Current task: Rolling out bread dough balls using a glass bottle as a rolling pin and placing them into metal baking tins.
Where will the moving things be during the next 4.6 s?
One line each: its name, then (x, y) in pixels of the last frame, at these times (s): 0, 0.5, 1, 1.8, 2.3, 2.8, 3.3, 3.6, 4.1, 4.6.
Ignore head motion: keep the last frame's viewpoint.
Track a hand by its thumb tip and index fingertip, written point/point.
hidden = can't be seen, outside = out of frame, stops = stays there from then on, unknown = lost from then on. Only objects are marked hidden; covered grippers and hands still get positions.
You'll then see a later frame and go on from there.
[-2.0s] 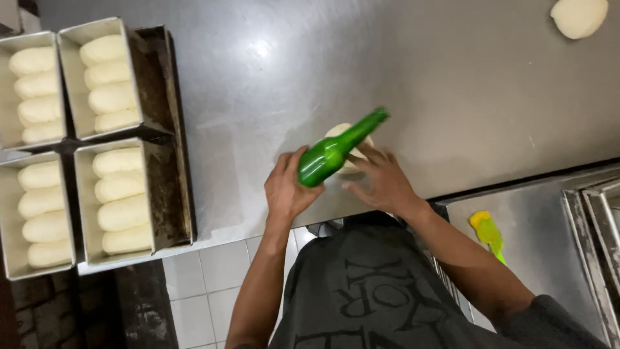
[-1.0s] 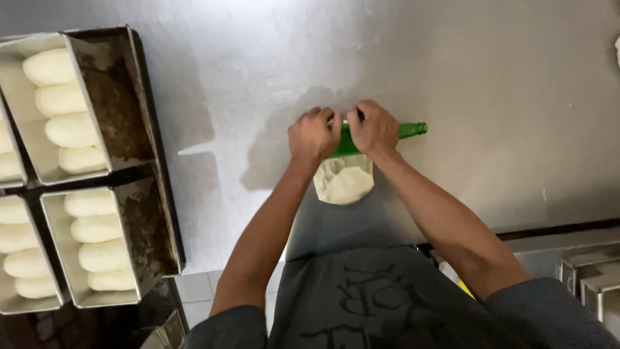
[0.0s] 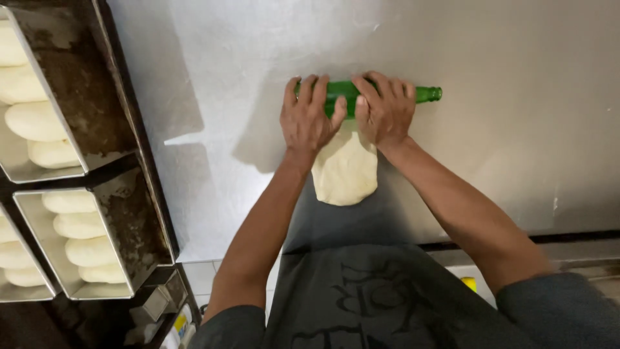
green glass bottle: (360, 98) (363, 96) (366, 220) (385, 131) (387, 95) (396, 93) (385, 226) (340, 148) (325, 74) (323, 44)
left hand: (340, 98)/(325, 76) (334, 66)/(316, 71) (351, 201)/(328, 173) (356, 105)/(343, 84) (366, 110)/(355, 82) (364, 57)/(341, 57) (359, 233)/(348, 208) (318, 155)/(309, 135) (313, 65)/(308, 54) (334, 63)/(321, 40)
right hand: (360, 95)/(356, 78) (353, 64)/(360, 73) (357, 211)/(357, 186) (379, 109)/(382, 106) (376, 105)/(381, 83) (384, 66)/(389, 75) (380, 238)/(372, 198) (342, 159)/(333, 139) (323, 45)/(333, 51) (386, 112)/(390, 102)

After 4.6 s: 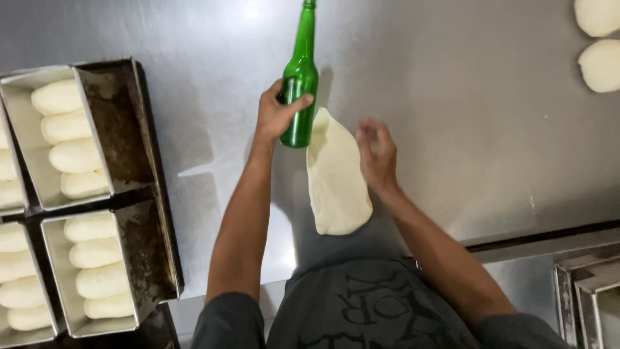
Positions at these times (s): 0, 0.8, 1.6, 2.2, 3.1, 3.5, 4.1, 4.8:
green glass bottle: (300, 82) (444, 200) (476, 188) stops
piece of pale bread dough: (337, 174) (337, 174) (331, 183) (326, 175) (323, 154) (323, 159) (321, 133) (301, 123)
left hand: (310, 98)/(298, 82) (390, 242)/(382, 200) (322, 237)/(320, 224) (331, 210)/(318, 199) (325, 168)/(319, 155) (309, 162)/(307, 153) (304, 129)/(305, 117) (277, 176)/(276, 164)
right hand: (359, 133)/(361, 125) (410, 196)/(442, 172) (354, 231)/(346, 215) (338, 200)/(340, 197) (336, 169)/(336, 153) (345, 151)/(340, 141) (336, 118)/(328, 114) (312, 147)/(286, 118)

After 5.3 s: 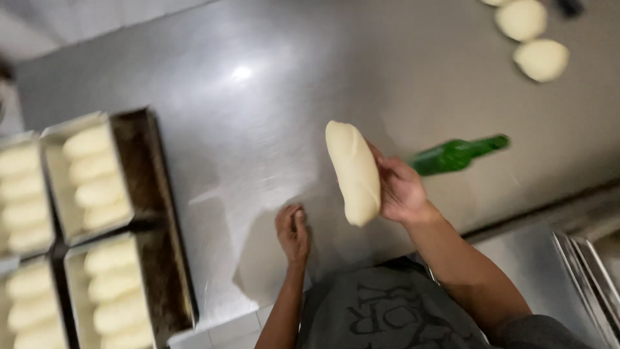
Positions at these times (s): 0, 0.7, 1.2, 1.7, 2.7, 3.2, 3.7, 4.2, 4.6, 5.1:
green glass bottle: (455, 155) (455, 155) (455, 155) (455, 155) (327, 188) (302, 175) stops
piece of pale bread dough: (353, 173) outside hidden hidden hidden hidden hidden hidden hidden hidden
piece of pale bread dough: (542, 60) (542, 60) (542, 60) (542, 60) (541, 117) (406, 215) (370, 253) (379, 251) (371, 240) (371, 252)
left hand: (299, 212)/(299, 207) (349, 198)/(346, 198) (342, 204)/(339, 199) (355, 231)/(351, 220) (323, 192)/(283, 175) (369, 216)/(366, 202) (361, 228)/(360, 234) (373, 238)/(370, 228) (345, 222)/(351, 218) (377, 235)/(365, 222)
right hand: (381, 159)/(352, 138) outside unknown

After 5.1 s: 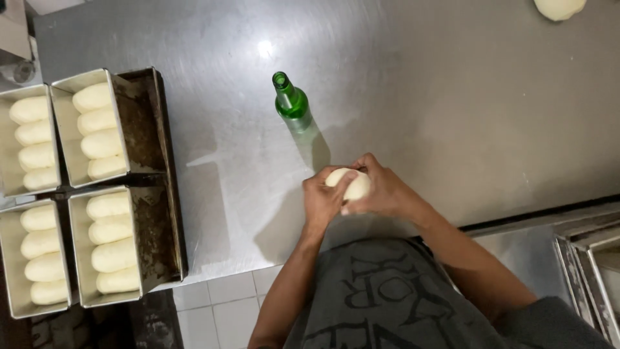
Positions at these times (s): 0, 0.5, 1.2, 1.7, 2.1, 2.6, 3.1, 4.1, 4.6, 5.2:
green glass bottle: (291, 102) (291, 102) (291, 102) (291, 102) (291, 102) (291, 102) (291, 102) (345, 129) (352, 166) (348, 127)
piece of pale bread dough: (348, 185) (354, 190) (351, 196) (408, 115) (336, 180) (339, 172) (341, 169) stops
left hand: (357, 175)/(349, 165) (327, 166)/(334, 175) (331, 163)/(336, 178) (301, 172)/(298, 168) (328, 181)/(315, 166) (343, 182)/(335, 154) (342, 182)/(327, 158) (326, 163)/(312, 124) (347, 190)/(338, 164) (332, 117)/(323, 123)
right hand: (346, 211)/(351, 168) (348, 195)/(353, 177) (352, 196)/(348, 187) (371, 160)/(382, 122) (349, 180)/(350, 159) (351, 175)/(355, 156) (350, 169)/(358, 147) (361, 189)/(364, 172) (354, 174)/(349, 160) (341, 116)/(347, 122)

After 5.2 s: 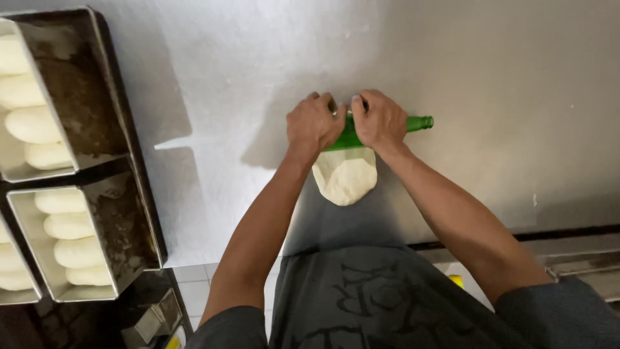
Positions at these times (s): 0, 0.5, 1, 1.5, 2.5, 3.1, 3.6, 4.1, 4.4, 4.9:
green glass bottle: (364, 131) (359, 105) (353, 90) (357, 79) (376, 209) (377, 125) (388, 64) (393, 146) (381, 201) (345, 135)
left hand: (345, 101)/(331, 103) (336, 102)/(325, 86) (338, 96)/(321, 66) (328, 37)/(309, 52) (357, 217)/(348, 187) (356, 133)/(343, 115) (361, 39)/(342, 46) (371, 114)/(339, 84) (368, 210)/(354, 182) (317, 134)/(307, 118)
right hand: (356, 99)/(363, 107) (347, 87)/(344, 81) (351, 90)/(347, 68) (346, 52)/(358, 65) (367, 225)/(369, 188) (372, 136)/(373, 117) (372, 41)/(383, 41) (378, 141)/(387, 124) (375, 212)/(379, 173) (339, 130)/(337, 117)

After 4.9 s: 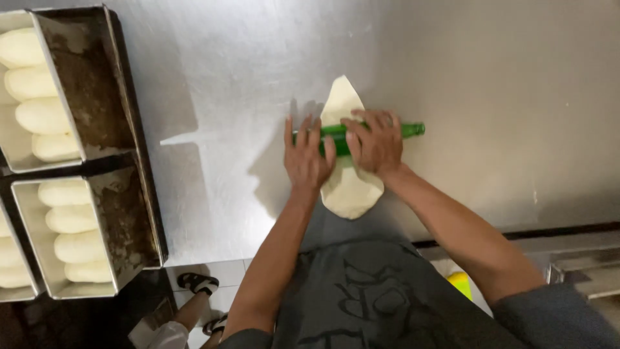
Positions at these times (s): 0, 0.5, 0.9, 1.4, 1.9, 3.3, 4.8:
green glass bottle: (353, 138) (350, 94) (342, 86) (371, 211) (406, 208) (537, 200) (537, 200)
piece of pale bread dough: (350, 155) (350, 155) (350, 155) (350, 155) (350, 155) (351, 156) (347, 120)
left hand: (327, 136)/(318, 121) (329, 106)/(313, 82) (307, 49)/(295, 63) (355, 230)/(343, 198) (380, 246)/(375, 198) (357, 221)/(348, 195) (335, 112)/(335, 100)
right hand: (348, 132)/(346, 121) (345, 107)/(343, 90) (335, 62)/(342, 69) (364, 228)/(363, 193) (398, 254)/(473, 216) (358, 216)/(351, 197) (365, 102)/(360, 90)

